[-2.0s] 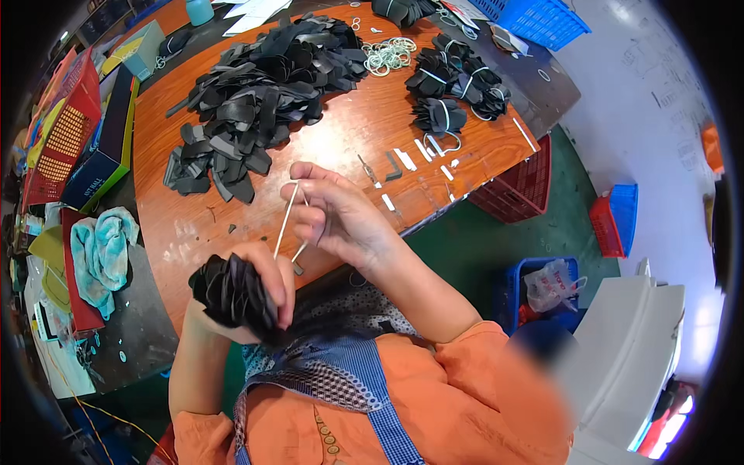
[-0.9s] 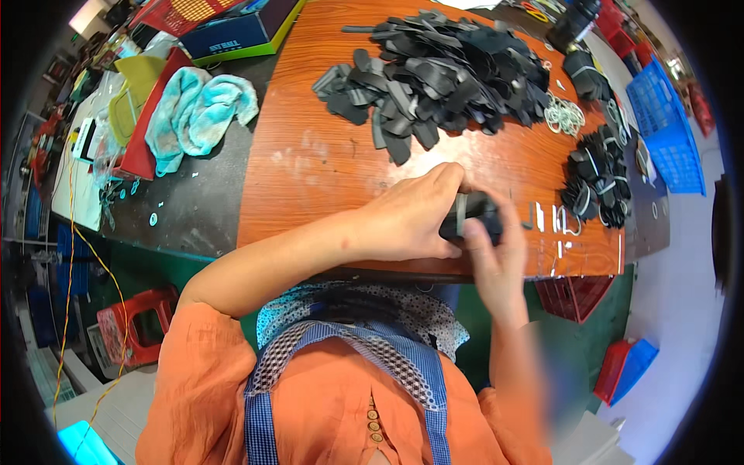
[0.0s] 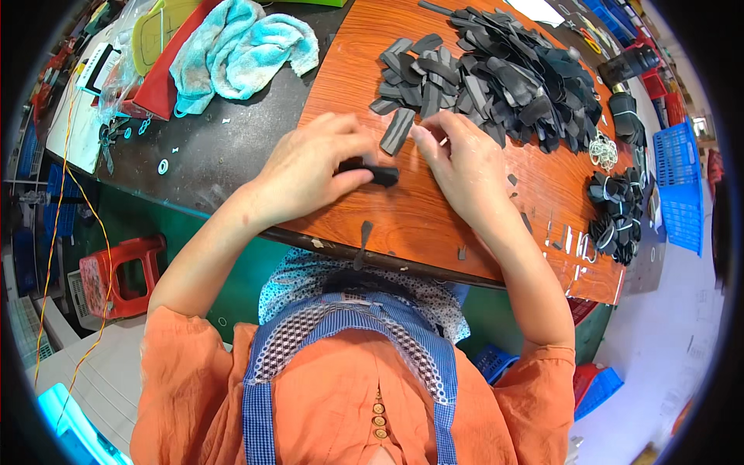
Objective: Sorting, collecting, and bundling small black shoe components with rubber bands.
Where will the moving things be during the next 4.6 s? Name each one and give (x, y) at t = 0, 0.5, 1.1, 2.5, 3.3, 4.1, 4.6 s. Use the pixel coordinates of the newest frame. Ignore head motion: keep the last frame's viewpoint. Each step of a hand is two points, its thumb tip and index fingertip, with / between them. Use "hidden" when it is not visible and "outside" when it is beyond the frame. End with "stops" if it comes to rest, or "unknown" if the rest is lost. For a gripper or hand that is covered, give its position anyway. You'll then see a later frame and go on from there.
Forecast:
stack of black shoe strips: (370, 173) (363, 188) (368, 208) (423, 210) (425, 200) (433, 210) (420, 216)
left hand: (367, 173)/(375, 158) (354, 194)/(355, 179) (356, 213)/(361, 200) (413, 203)/(419, 188) (406, 203)/(413, 181) (422, 195)/(424, 181) (399, 216)/(433, 182)
right hand: (413, 138)/(430, 135) (461, 116)/(463, 114) (405, 167)/(418, 152) (442, 185)/(450, 171) (464, 161)/(464, 141) (469, 171)/(470, 160) (462, 191)/(467, 179)

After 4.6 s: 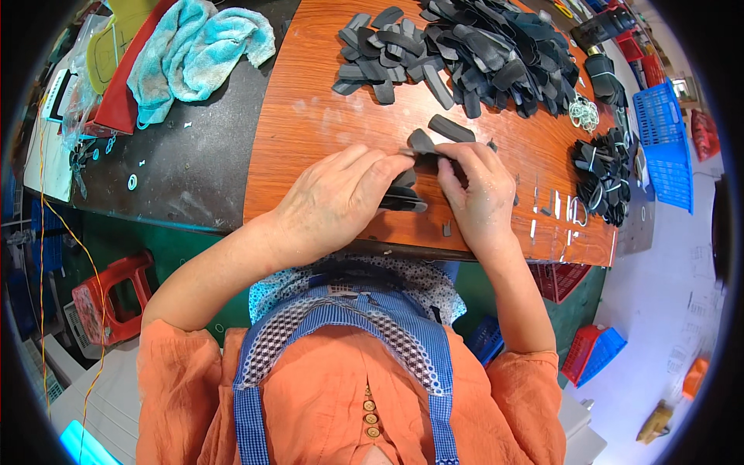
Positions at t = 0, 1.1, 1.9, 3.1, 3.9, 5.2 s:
stack of black shoe strips: (399, 195) (415, 187) (356, 182) (351, 181) (363, 182) (389, 167)
left hand: (377, 198)/(408, 159) (397, 178)/(402, 164) (343, 191)/(348, 162) (324, 191)/(337, 162) (342, 191)/(357, 161) (364, 175)/(380, 148)
right hand: (441, 166)/(445, 152) (436, 111)/(448, 95) (419, 87)/(418, 83) (377, 126)/(373, 107) (408, 117)/(411, 100) (413, 47)/(421, 34)

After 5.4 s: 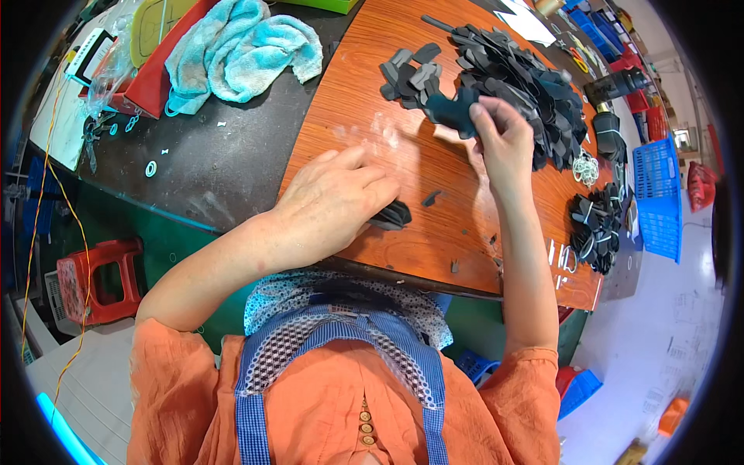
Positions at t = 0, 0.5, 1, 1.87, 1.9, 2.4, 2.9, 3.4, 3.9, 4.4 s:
stack of black shoe strips: (389, 214) (410, 201) (408, 199) (386, 202) (386, 203) (431, 185) (407, 194) (422, 182) (383, 180) (386, 183)
left hand: (363, 217)/(381, 197) (394, 192)/(397, 175) (382, 207)/(402, 181) (368, 199)/(380, 177) (367, 202)/(380, 181) (404, 165)/(429, 147) (373, 190)/(401, 172) (387, 170)/(413, 154) (357, 186)/(377, 162) (373, 172)/(380, 144)
right hand: (469, 108)/(469, 104) (436, 163)/(436, 154) (438, 112)/(455, 98) (458, 113)/(461, 108) (464, 114)/(466, 108) (439, 155)/(443, 149) (443, 161)/(465, 157) (435, 180)/(442, 165) (409, 93)/(413, 85) (421, 129)/(415, 116)

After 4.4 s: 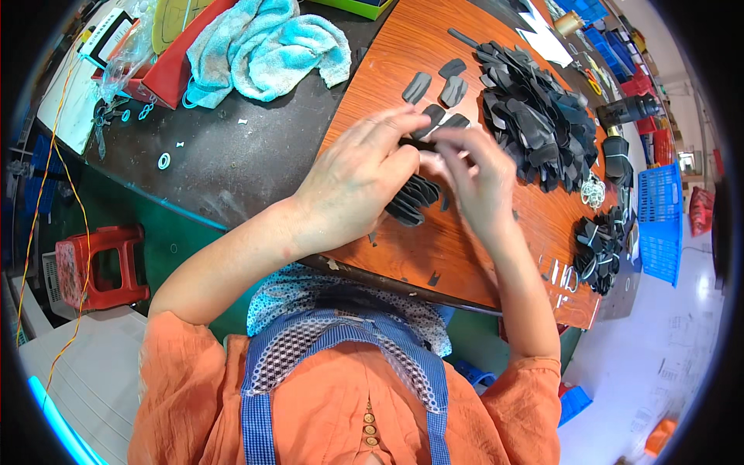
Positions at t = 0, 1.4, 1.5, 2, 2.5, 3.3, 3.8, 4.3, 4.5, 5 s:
stack of black shoe strips: (410, 199) (404, 196) (408, 179) (419, 166) (396, 137) (407, 152) (413, 193) (415, 199) (424, 213) (417, 242)
left hand: (397, 186)/(409, 160) (393, 207)/(402, 172) (397, 195)/(403, 160) (405, 179)/(413, 143) (402, 160)/(396, 128) (405, 178)/(406, 140) (397, 198)/(418, 164) (402, 212)/(424, 175) (408, 221)/(435, 187) (406, 245)/(424, 218)
right hand: (447, 147)/(443, 133) (434, 90)/(432, 76) (434, 92)/(435, 79) (455, 95)/(467, 86) (426, 116)/(423, 100) (449, 121)/(467, 112) (447, 130)/(461, 118) (468, 157)/(477, 133) (525, 148)/(535, 135) (483, 188)/(489, 177)

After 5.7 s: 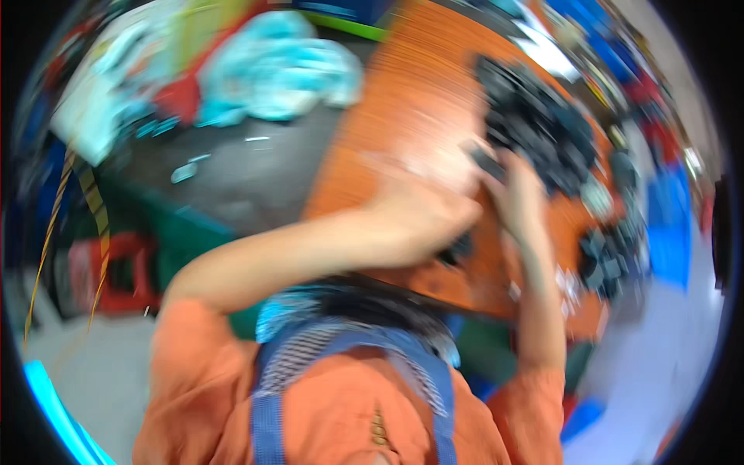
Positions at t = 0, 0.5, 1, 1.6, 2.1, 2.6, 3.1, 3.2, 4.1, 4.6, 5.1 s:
stack of black shoe strips: (453, 245) (481, 223) (427, 142) (418, 218) (423, 200) (468, 216) (314, 209) (232, 230) (36, 283) (21, 266) (16, 261)
left hand: (452, 228)/(458, 215) (474, 211)/(477, 196) (439, 173)/(435, 143) (426, 270)/(449, 228) (430, 237)/(438, 201) (449, 249)/(458, 204) (313, 239)/(305, 189) (224, 253)/(221, 212) (30, 250)/(34, 256) unknown
right hand: (497, 180)/(505, 167) (481, 195)/(485, 185) (489, 164)/(482, 154) (417, 201)/(430, 188) (585, 203)/(592, 204) (616, 196)/(612, 194) (467, 45)/(466, 52) (359, 22)/(372, 32) (28, 224)/(26, 228) (20, 237)/(19, 241) (29, 242)/(32, 246)

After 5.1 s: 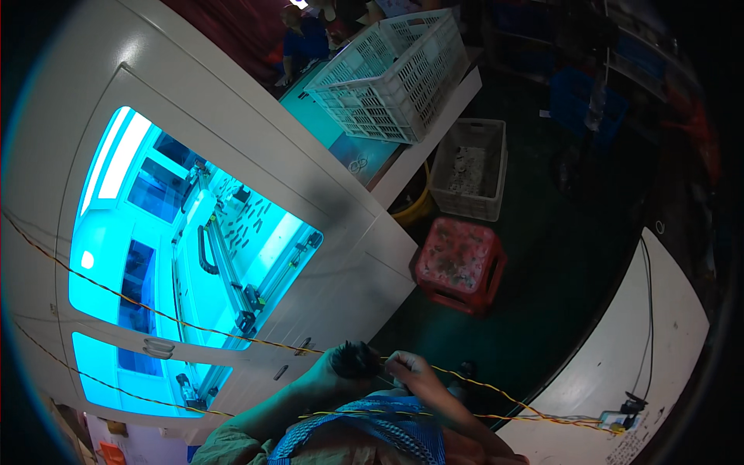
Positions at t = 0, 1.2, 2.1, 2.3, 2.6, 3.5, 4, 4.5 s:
stack of black shoe strips: (353, 362) (394, 353) (461, 439) outside outside outside stops
white rubber band: (384, 366) hidden (455, 441) outside outside outside stops
left hand: (373, 387)/(379, 362) (393, 376)/(401, 355) (448, 426)/(474, 413) outside outside outside outside outside
right hand: (388, 363)/(385, 364) (386, 390)/(386, 362) (439, 439)/(462, 442) outside outside outside (308, 436)/(317, 441) (339, 440)/(342, 440)

